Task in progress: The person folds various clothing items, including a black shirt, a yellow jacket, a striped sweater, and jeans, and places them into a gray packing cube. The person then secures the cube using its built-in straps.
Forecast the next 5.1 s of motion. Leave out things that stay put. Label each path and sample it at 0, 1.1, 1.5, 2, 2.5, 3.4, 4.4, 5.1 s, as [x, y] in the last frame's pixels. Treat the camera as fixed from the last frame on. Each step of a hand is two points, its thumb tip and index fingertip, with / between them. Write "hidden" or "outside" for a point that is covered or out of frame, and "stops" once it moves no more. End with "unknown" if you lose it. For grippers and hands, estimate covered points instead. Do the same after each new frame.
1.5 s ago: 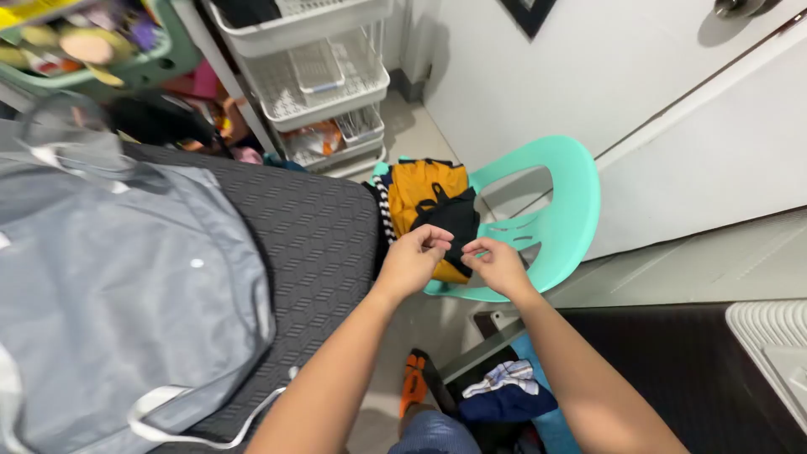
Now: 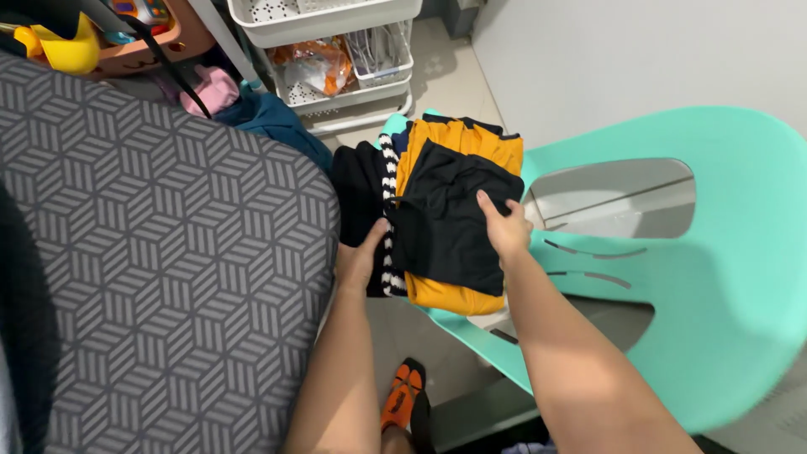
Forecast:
black buttoned shirt: [359, 202] [363, 213] outside outside outside outside outside outside
black strappy top: [456, 217] [551, 246] outside outside outside outside outside outside
yellow jacket: [456, 158] [494, 195] hidden hidden hidden outside outside hidden
stack of black, pink and navy shirts: [402, 141] [430, 80] hidden outside outside outside outside outside
black and white striped sweater: [390, 214] [437, 226] outside outside outside hidden hidden outside
left hand: [382, 231]/[354, 235] [430, 295]/[407, 217] unknown
right hand: [480, 198]/[510, 202] [526, 207]/[511, 185] outside outside outside outside outside outside

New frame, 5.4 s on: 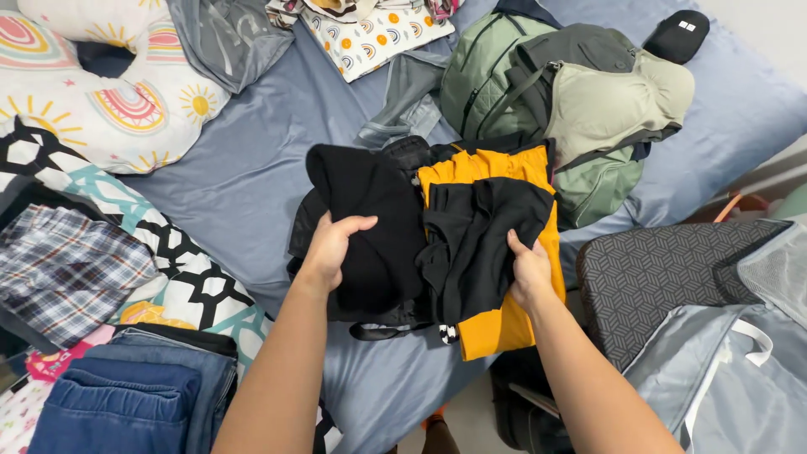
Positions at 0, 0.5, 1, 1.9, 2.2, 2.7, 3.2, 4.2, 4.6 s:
black buttoned shirt: [368, 227] [202, 156] [460, 251] [666, 452] [649, 430] [637, 400] [674, 451] [694, 448] [634, 391]
black strappy top: [485, 246] [479, 244] [802, 361] outside outside outside outside hidden hidden
left hand: [370, 221]/[365, 205] [142, 178]/[184, 154] [443, 200]/[482, 200] outside/[699, 449] outside/[664, 448] outside outside outside [708, 442]/[640, 370]
right hand: [511, 231]/[510, 219] [530, 229]/[526, 221] outside outside outside outside outside outside outside/[727, 447]

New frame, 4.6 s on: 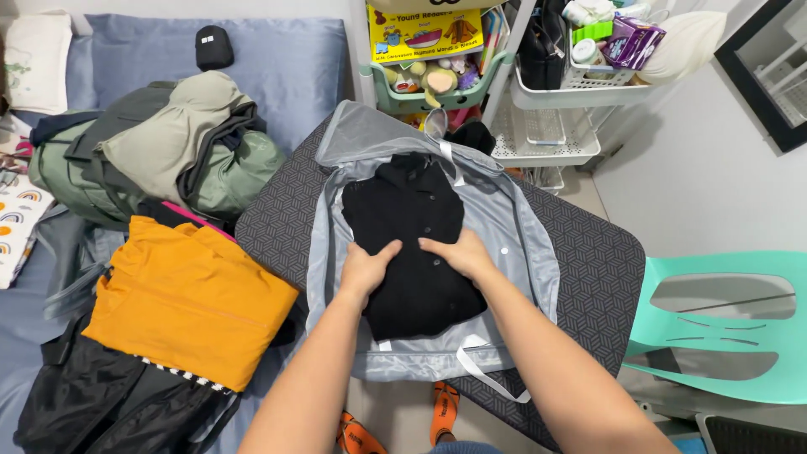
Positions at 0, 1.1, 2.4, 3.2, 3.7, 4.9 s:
black buttoned shirt: [410, 246] [467, 245] [486, 230] [528, 204] stops
yellow jacket: [193, 303] [193, 303] [193, 303] [193, 303] [191, 294] [119, 317]
gray packing cube: [429, 265] [419, 267] [436, 261] [475, 203] stops
left hand: [399, 242]/[359, 240] [514, 262]/[499, 208] [545, 264]/[522, 211] [285, 282]/[288, 274] [223, 367]/[236, 361] [92, 355]/[131, 333]
right hand: [423, 243]/[434, 227] [529, 195]/[542, 171] [573, 275]/[590, 252] [330, 280]/[326, 260] [287, 285]/[311, 271] [143, 265]/[163, 242]

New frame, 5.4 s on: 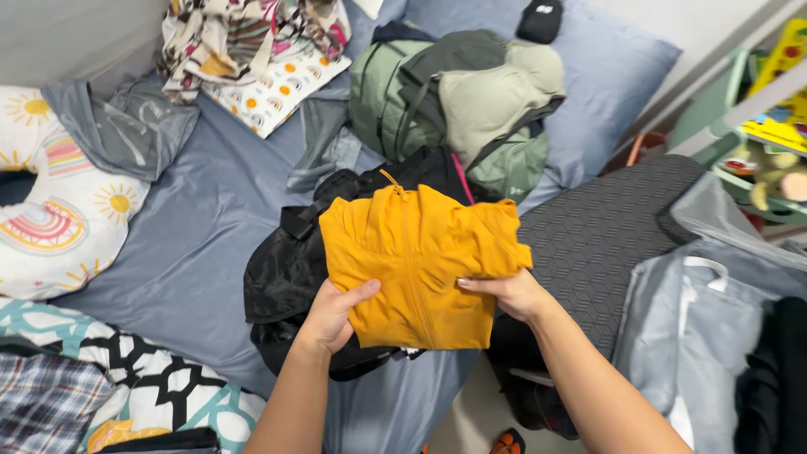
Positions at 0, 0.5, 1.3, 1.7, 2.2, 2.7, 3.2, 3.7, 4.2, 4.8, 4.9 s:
yellow jacket: [422, 265] [713, 358] [765, 418] [738, 423] [741, 424] [738, 391] [776, 420] [790, 426] [762, 400] outside outside
gray packing cube: [706, 340] [706, 340] [706, 340] [611, 370] [628, 374] [657, 371] [672, 384] [697, 395] [735, 384] stops
left hand: [375, 284]/[378, 258] [758, 328]/[757, 293] [790, 380]/[781, 314] outside outside outside [681, 360]/[657, 311] [653, 355]/[622, 300] outside/[803, 428] [721, 387]/[703, 387] [641, 356]/[633, 359]
right hand: [465, 286]/[458, 246] outside outside outside outside outside [735, 387]/[760, 348] [762, 382]/[793, 345] outside [785, 450]/outside [704, 406]/[700, 408]

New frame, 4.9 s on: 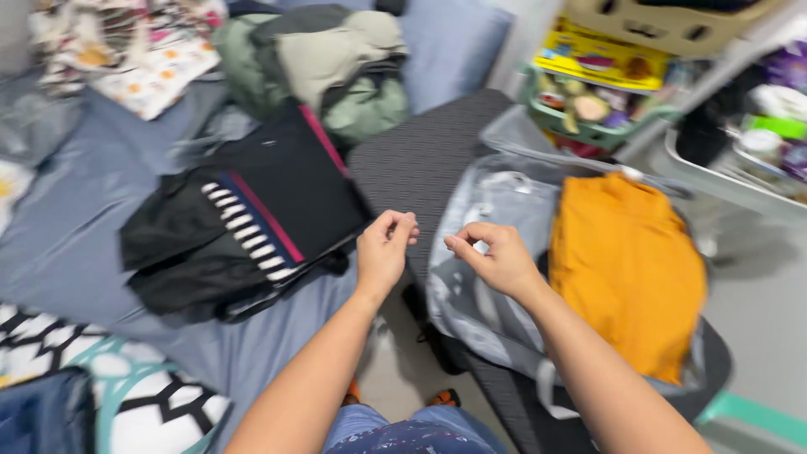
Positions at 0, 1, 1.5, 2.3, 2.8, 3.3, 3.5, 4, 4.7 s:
stack of black, pink and navy shirts: [288, 189] [297, 188] [283, 185] [269, 176] [481, 132] [605, 283] [599, 289] [597, 265] [589, 293]
gray packing cube: [549, 265] [549, 265] [549, 265] [549, 265] [549, 265] [549, 265] [549, 265] [525, 264] [507, 274]
left hand: [409, 215]/[413, 224] [284, 258]/[281, 256] [277, 217]/[268, 213] [207, 183]/[230, 191] [397, 115]/[426, 83] [598, 300]/[573, 261] [586, 297]/[555, 247] [659, 364]/[688, 307] [679, 269]/[685, 206]
right hand: [451, 243]/[457, 249] [341, 215]/[344, 229] [325, 202]/[322, 213] [271, 160]/[282, 157] [529, 115]/[524, 85] [667, 313]/[653, 308] [664, 317]/[653, 304] [669, 418]/[672, 409] [679, 310]/[710, 283]

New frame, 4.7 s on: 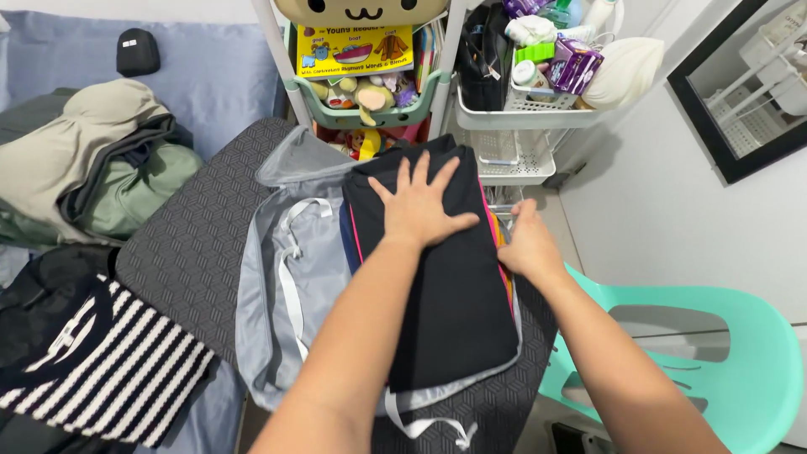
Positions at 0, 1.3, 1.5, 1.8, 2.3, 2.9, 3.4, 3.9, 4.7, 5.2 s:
stack of black, pink and navy shirts: [435, 265] [432, 260] [444, 264] [462, 366] stops
black and white striped sweater: [107, 363] [107, 363] [107, 363] [107, 363] [103, 356] [44, 384] [378, 251] [446, 266] [447, 272] [445, 261]
gray packing cube: [347, 290] [343, 277] [364, 266] [364, 266] [364, 266] [364, 266] [364, 266] [364, 266] [351, 278] [344, 278]
left hand: [471, 222]/[451, 158] [422, 261]/[352, 237] [416, 259]/[348, 238] [264, 288]/[278, 293] [81, 396]/[71, 400] outside [317, 262]/[289, 175] [403, 260]/[391, 228] [510, 270]/[496, 217] [503, 238]/[486, 185]
right hand: [505, 248]/[518, 211] [501, 255]/[511, 258] [517, 246]/[527, 236] [329, 293]/[334, 284] [161, 335]/[169, 294] [59, 349]/[68, 309] [444, 209]/[451, 175] [503, 251]/[513, 220] [513, 173]/[514, 173] [499, 186]/[502, 181]

